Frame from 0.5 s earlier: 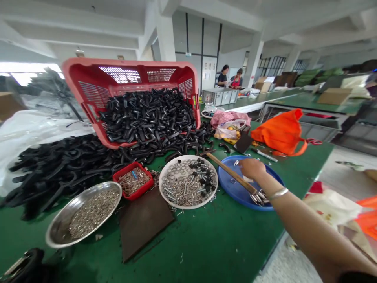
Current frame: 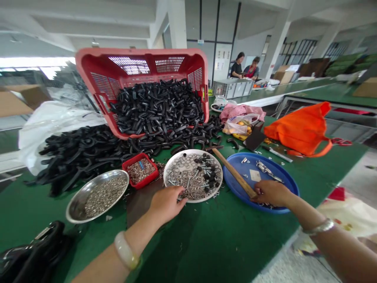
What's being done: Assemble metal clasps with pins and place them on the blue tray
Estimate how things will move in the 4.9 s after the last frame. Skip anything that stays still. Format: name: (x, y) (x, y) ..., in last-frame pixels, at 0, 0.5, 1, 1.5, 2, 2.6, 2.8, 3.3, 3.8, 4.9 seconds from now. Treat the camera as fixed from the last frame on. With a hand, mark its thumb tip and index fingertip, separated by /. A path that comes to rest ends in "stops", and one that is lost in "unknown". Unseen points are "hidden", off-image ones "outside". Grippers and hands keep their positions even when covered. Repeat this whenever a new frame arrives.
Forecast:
metal clasp with spring: hidden (253, 173) (230, 185) (225, 187) (225, 190) (206, 185) (193, 185) (181, 190) (175, 191) (188, 172)
left hand: (187, 199)/(186, 192) (176, 172)/(177, 169) (174, 165)/(175, 164) (173, 168)/(173, 167) (175, 165)/(174, 165) (193, 178)/(190, 180) (190, 185)/(188, 188) (177, 194)/(176, 196) (171, 198)/(172, 199) (148, 151)/(147, 150)
right hand: (254, 197)/(258, 194) (255, 166)/(249, 167) (229, 182)/(226, 180) (223, 188)/(220, 185) (224, 191)/(221, 189) (206, 182)/(201, 180) (196, 184)/(192, 182) (181, 194)/(181, 189) (175, 195)/(176, 187) (187, 174)/(191, 167)

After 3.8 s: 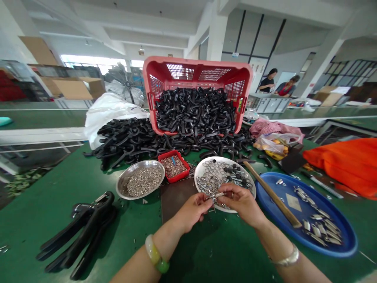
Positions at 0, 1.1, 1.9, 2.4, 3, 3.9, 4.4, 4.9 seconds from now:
metal clasp with spring: (218, 196) (225, 180) (231, 179) (212, 179) (204, 190) (187, 182) (193, 184) (189, 184)
short black plastic handle: hidden hidden (187, 138) (201, 204) (193, 213) (186, 201) stops
left hand: (215, 201)/(212, 202) (182, 151)/(181, 150) (191, 142)/(190, 139) (202, 186)/(209, 194) (199, 189)/(203, 206) (187, 182)/(195, 189) (189, 184)/(193, 191) (190, 186)/(191, 190)
right hand: (221, 199)/(219, 192) (226, 182)/(227, 176) (232, 180)/(234, 175) (213, 180)/(210, 174) (202, 191)/(199, 188) (211, 172)/(209, 172) (195, 188)/(191, 181) (190, 185)/(189, 184)

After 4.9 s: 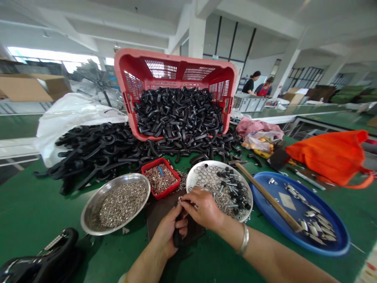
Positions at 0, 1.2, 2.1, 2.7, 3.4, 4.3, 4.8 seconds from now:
metal clasp with spring: (180, 200) (177, 203) (182, 198) (170, 194) (174, 192) (175, 193) (173, 191)
short black plastic handle: (178, 226) (179, 223) (176, 222) (167, 216) (171, 212) (171, 209) (171, 208)
screw with black knob: hidden hidden (206, 195) (170, 214) (182, 197) (187, 198) (186, 199)
left hand: (182, 201)/(183, 206) (181, 199)/(183, 205) (177, 197)/(182, 206) (163, 214)/(173, 213) (177, 198)/(177, 202) stops
right hand: (182, 202)/(180, 200) (187, 202)/(179, 200) (206, 197)/(200, 192) (173, 238)/(160, 230) (184, 203)/(182, 193) (185, 202)/(185, 204) (184, 193)/(188, 211)

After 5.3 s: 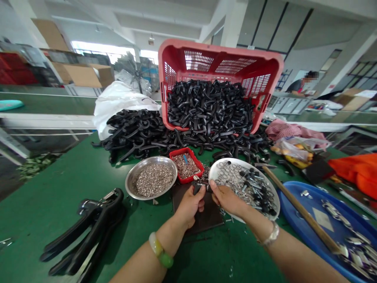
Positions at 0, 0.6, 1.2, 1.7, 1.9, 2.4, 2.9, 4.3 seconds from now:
wooden-handled hammer: (297, 204) (297, 204) (297, 204) (293, 196) (297, 198) (300, 198) (277, 205) (239, 213)
metal clasp with spring: (198, 180) (199, 186) (209, 193) (207, 197) stops
short black plastic handle: (196, 193) (197, 195) (198, 199) (189, 197) stops
screw with black knob: (210, 187) (211, 190) (204, 204) (198, 206) stops
left hand: (207, 185)/(203, 189) (209, 188)/(206, 192) (211, 213)/(205, 199) (188, 167)/(184, 165) (188, 164)/(184, 163) (188, 164)/(187, 164) (198, 177)/(200, 175) (201, 215)/(195, 191)
right hand: (212, 184)/(214, 199) (215, 188)/(217, 200) (211, 196)/(207, 192) (270, 190)/(273, 188) (288, 197)/(288, 191) (291, 197)/(293, 194) (279, 221)/(278, 213) (260, 233)/(249, 211)

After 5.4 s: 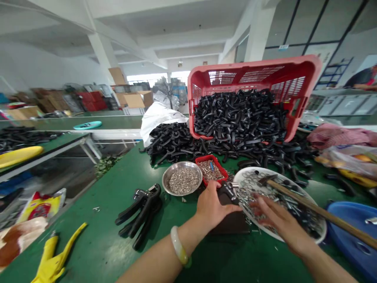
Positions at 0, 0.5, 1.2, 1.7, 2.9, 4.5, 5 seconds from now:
metal clasp with spring: (234, 186) (229, 194) (231, 183) (225, 189) (217, 206) (229, 210) (229, 210)
short black plastic handle: (224, 192) (219, 212) (216, 199) (216, 212) (217, 247) (211, 219) (211, 219)
hooked black plastic handle: hidden hidden (181, 166) (204, 201) (196, 230) (207, 203) (207, 203)
screw with black knob: (235, 200) hidden hidden hidden hidden (226, 228) (226, 228)
left hand: (241, 212)/(221, 189) (181, 155)/(180, 152) (187, 160)/(190, 160) (210, 179)/(214, 192) (199, 206)/(214, 214) (213, 179)/(209, 175) (209, 175)/(206, 174)
right hand: (263, 198)/(257, 194) (225, 190)/(226, 200) (224, 181)/(224, 186) (220, 191)/(220, 191) (211, 212)/(214, 213) (210, 169)/(211, 167) (228, 176)/(227, 180)

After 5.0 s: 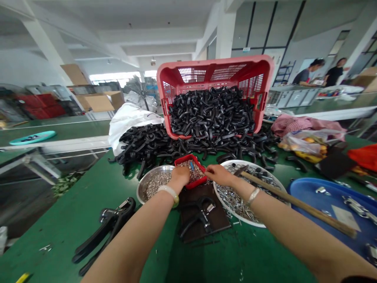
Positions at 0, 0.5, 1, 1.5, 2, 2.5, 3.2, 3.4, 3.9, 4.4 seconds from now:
wooden-handled hammer: (289, 198) (289, 198) (289, 198) (289, 198) (289, 198) (279, 192) (256, 224) (261, 213) (277, 205) (279, 208)
metal clasp with spring: (210, 208) (210, 208) (209, 206) (210, 209) (210, 209) (211, 209) (209, 210) (209, 209) (209, 207) (202, 200)
short black plastic handle: (192, 223) (192, 223) (191, 221) (196, 221) (199, 220) (199, 220) (199, 218) (199, 218) (198, 217) (198, 224)
hooked black plastic handle: (190, 205) (190, 205) (196, 203) (204, 201) (206, 201) (203, 201) (202, 202) (202, 201) (198, 204) (188, 200)
left hand: (189, 175)/(186, 174) (189, 171)/(186, 171) (198, 204)/(199, 203) (202, 204)/(201, 205) (205, 208)/(202, 206) (213, 241)/(203, 202) (212, 236)/(200, 198) (212, 237)/(200, 199) (207, 220)/(201, 205) (191, 197)/(186, 194)
right hand: (206, 173)/(206, 177) (216, 198)/(216, 200) (219, 207)/(213, 203) (217, 205)/(214, 204) (218, 206)/(214, 203) (264, 194)/(264, 186) (269, 237)/(251, 216) (272, 226)/(259, 203) (237, 201)/(228, 187) (207, 199)/(205, 199)

